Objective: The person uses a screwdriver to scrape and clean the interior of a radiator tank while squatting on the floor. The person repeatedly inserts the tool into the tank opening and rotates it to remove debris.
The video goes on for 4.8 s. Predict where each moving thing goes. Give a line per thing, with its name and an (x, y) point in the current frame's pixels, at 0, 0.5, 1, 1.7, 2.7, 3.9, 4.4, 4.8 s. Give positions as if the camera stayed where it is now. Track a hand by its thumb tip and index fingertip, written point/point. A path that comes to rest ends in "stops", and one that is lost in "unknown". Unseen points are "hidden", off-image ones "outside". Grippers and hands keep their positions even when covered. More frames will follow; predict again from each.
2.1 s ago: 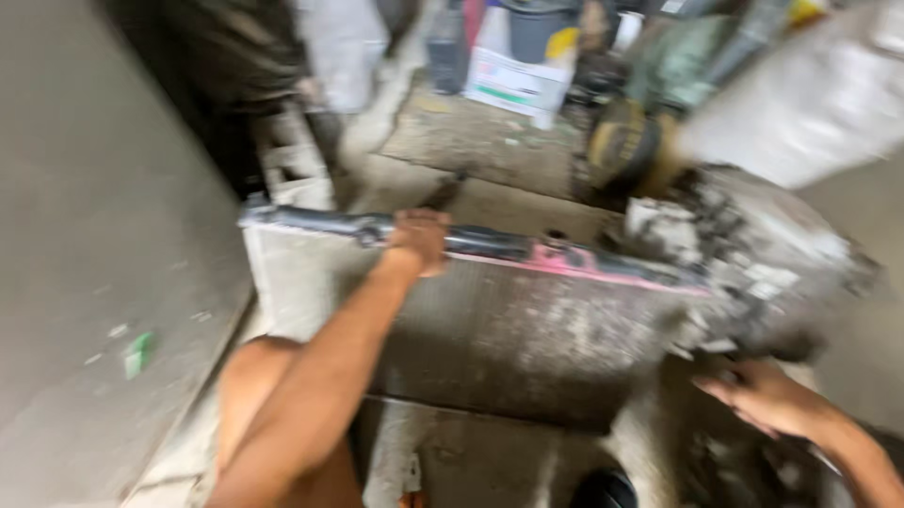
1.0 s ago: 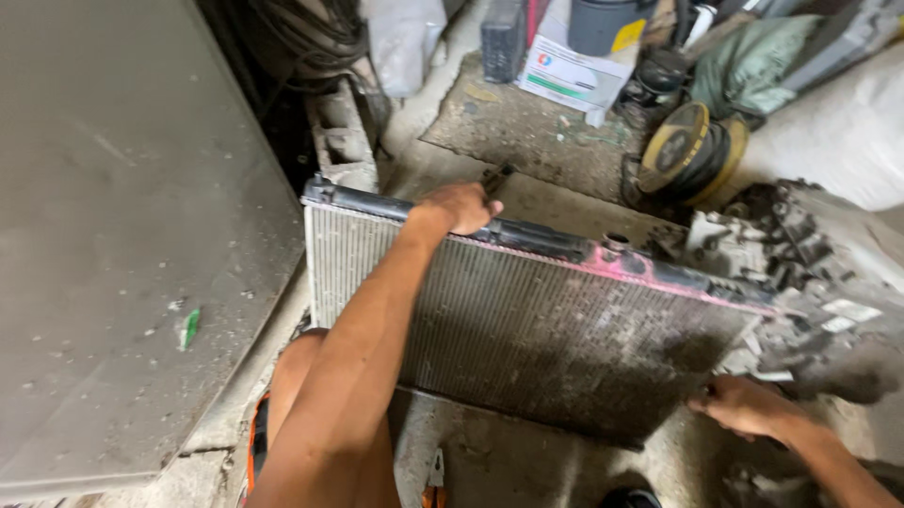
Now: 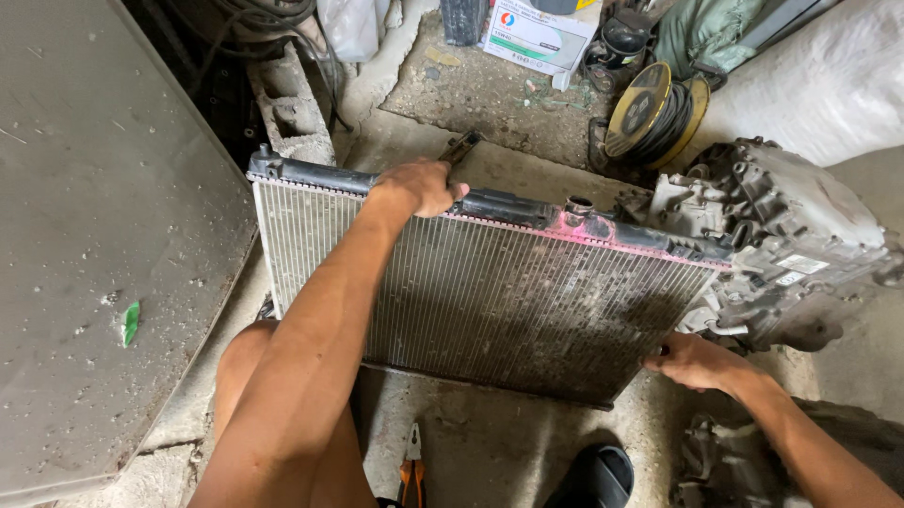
car radiator with black plastic tank: (473, 289) (473, 282) (473, 300) (461, 318) (459, 317) (459, 317) (456, 313) (442, 316)
black and red screwdriver: (685, 360) (675, 361) (635, 365) (754, 352) (707, 336) (691, 294) (692, 292) (688, 310)
left hand: (468, 189)/(439, 191) (497, 221)/(471, 191) (513, 286)/(485, 255) (558, 337)/(564, 282) (576, 337)/(571, 275) (595, 334)/(566, 286) (609, 332)/(561, 286) (636, 282)/(580, 298)
right hand: (645, 362)/(650, 352) (649, 361)/(638, 336) (610, 381)/(618, 366) (877, 326)/(808, 373) (814, 319)/(747, 342) (788, 245)/(737, 275) (783, 238)/(736, 264) (772, 261)/(722, 294)

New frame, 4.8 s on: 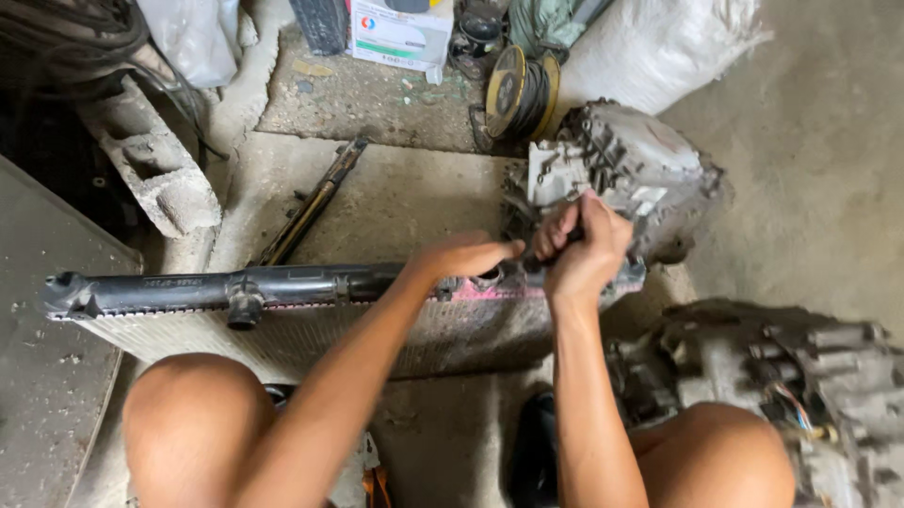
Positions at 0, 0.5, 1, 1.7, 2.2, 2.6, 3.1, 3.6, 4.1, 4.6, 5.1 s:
car radiator with black plastic tank: (353, 319) (361, 313) (366, 314) (367, 342) (360, 319) (363, 318) (364, 318) (366, 318) stops
black and red screwdriver: (548, 251) (540, 239) (536, 242) (551, 156) (583, 257) (571, 269) (580, 272) (575, 271) (580, 268) (571, 261) (566, 248)
left hand: (520, 242)/(480, 269) (492, 253)/(484, 257) (490, 258)/(481, 264) (503, 298)/(491, 292) (508, 259)/(493, 262) (507, 266)/(504, 263) (508, 264)/(504, 262) (507, 265)/(505, 262) (507, 264)/(502, 260) (508, 256)/(505, 261) (503, 259)/(512, 258)
right hand: (597, 194)/(570, 231) (576, 167)/(564, 211) (579, 160)/(568, 198) (542, 130)/(540, 155) (656, 187)/(642, 228) (645, 216)/(627, 250) (663, 228)/(648, 252) (659, 225)/(639, 250) (657, 221)/(640, 247) (644, 208)/(630, 231) (634, 195)/(622, 212)

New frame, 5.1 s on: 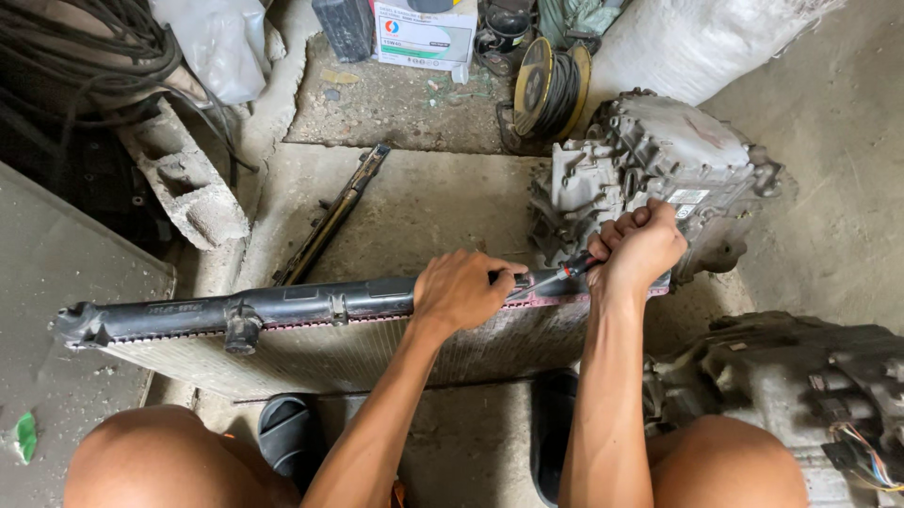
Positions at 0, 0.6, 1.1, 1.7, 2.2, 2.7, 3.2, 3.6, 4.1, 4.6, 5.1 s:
right hand: (660, 201)/(646, 221) (650, 192)/(643, 212) (668, 207)/(657, 230) (665, 207)/(652, 233) (666, 208)/(654, 234) (653, 198)/(644, 218) (647, 197)/(640, 211) (653, 190)/(644, 213) (666, 221)/(649, 252) (659, 216)/(643, 246) (646, 196)/(633, 220)

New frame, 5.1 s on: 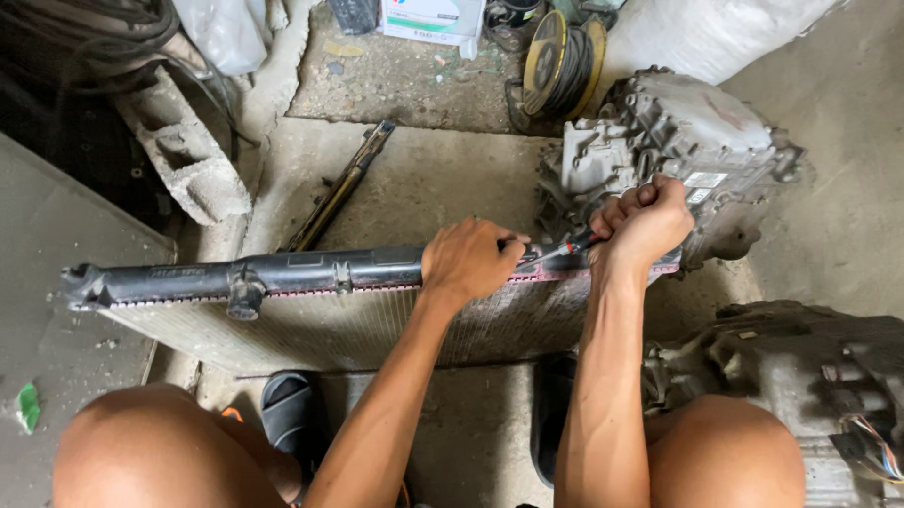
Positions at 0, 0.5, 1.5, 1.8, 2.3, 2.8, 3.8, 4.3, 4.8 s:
black and red screwdriver: (585, 240) (584, 238) (597, 250) (600, 247) (594, 250) (592, 246) (598, 257) stops
right hand: (665, 176)/(650, 201) (663, 170)/(651, 193) (689, 209)/(655, 220) (685, 201)/(667, 218) (680, 201)/(667, 231) (679, 198)/(663, 220) (686, 198)/(676, 247) stops

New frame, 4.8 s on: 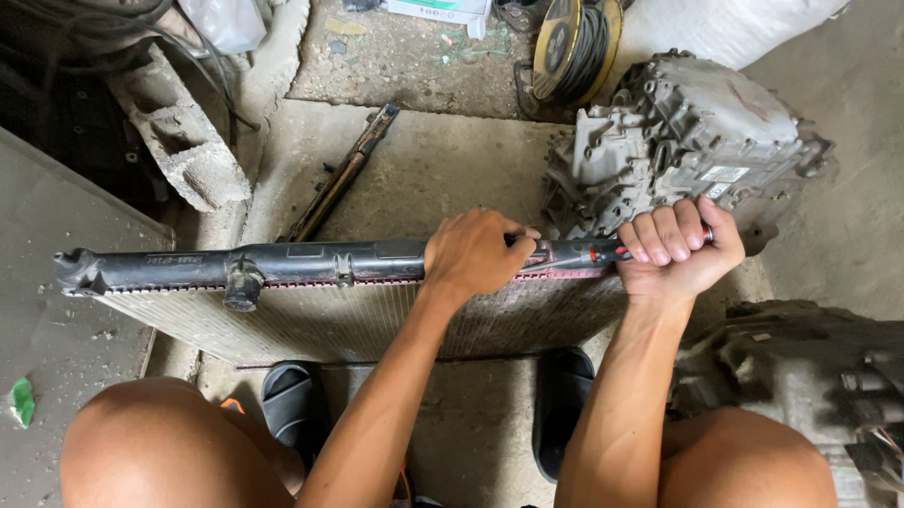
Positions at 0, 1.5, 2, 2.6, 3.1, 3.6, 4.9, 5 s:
right hand: (711, 198)/(698, 251) (702, 190)/(689, 219) (738, 209)/(687, 229) (687, 201)/(682, 225) (716, 208)/(675, 214) (700, 192)/(689, 236) (708, 211)/(688, 235) (710, 209)/(686, 227)

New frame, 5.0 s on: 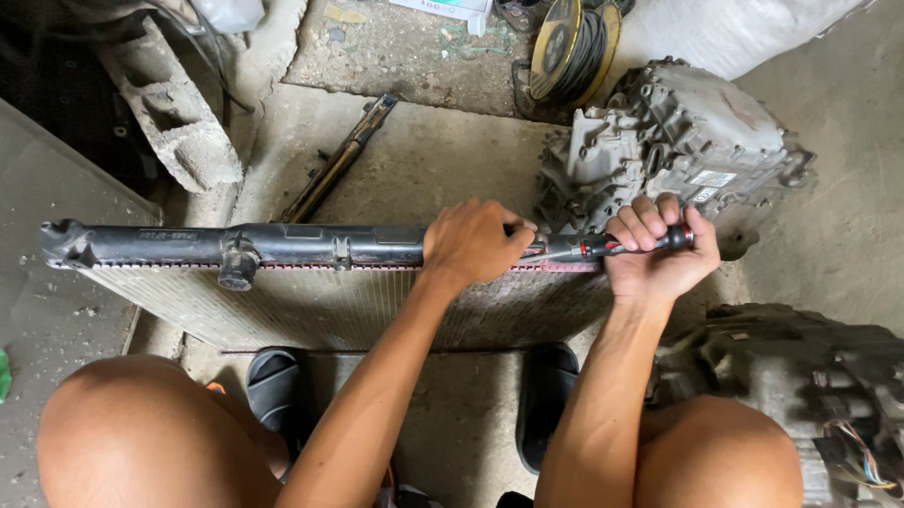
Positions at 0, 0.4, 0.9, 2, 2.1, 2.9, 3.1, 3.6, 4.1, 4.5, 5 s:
black and red screwdriver: (605, 247) (603, 250) (604, 249) (604, 247) (601, 246) (575, 227) (568, 231) (564, 236) (564, 235) (561, 230) (557, 214)
left hand: (527, 233)/(529, 231) (526, 232)/(529, 230) (527, 232)/(529, 235) (529, 230)/(525, 228) (528, 230)/(524, 228) (521, 226)/(500, 251) (523, 226)/(501, 242) (529, 234)/(511, 235) (528, 234)/(512, 239) (528, 233)/(510, 241) (518, 219)/(499, 234)
right hand: (700, 208)/(676, 225) (702, 203)/(679, 248) (699, 210)/(678, 247) (705, 200)/(680, 224) (711, 199)/(677, 220) (655, 154)/(619, 199) (661, 158)/(620, 203) (658, 163)/(620, 207) (645, 159)/(616, 200) (631, 156)/(603, 198) (627, 129)/(598, 174)

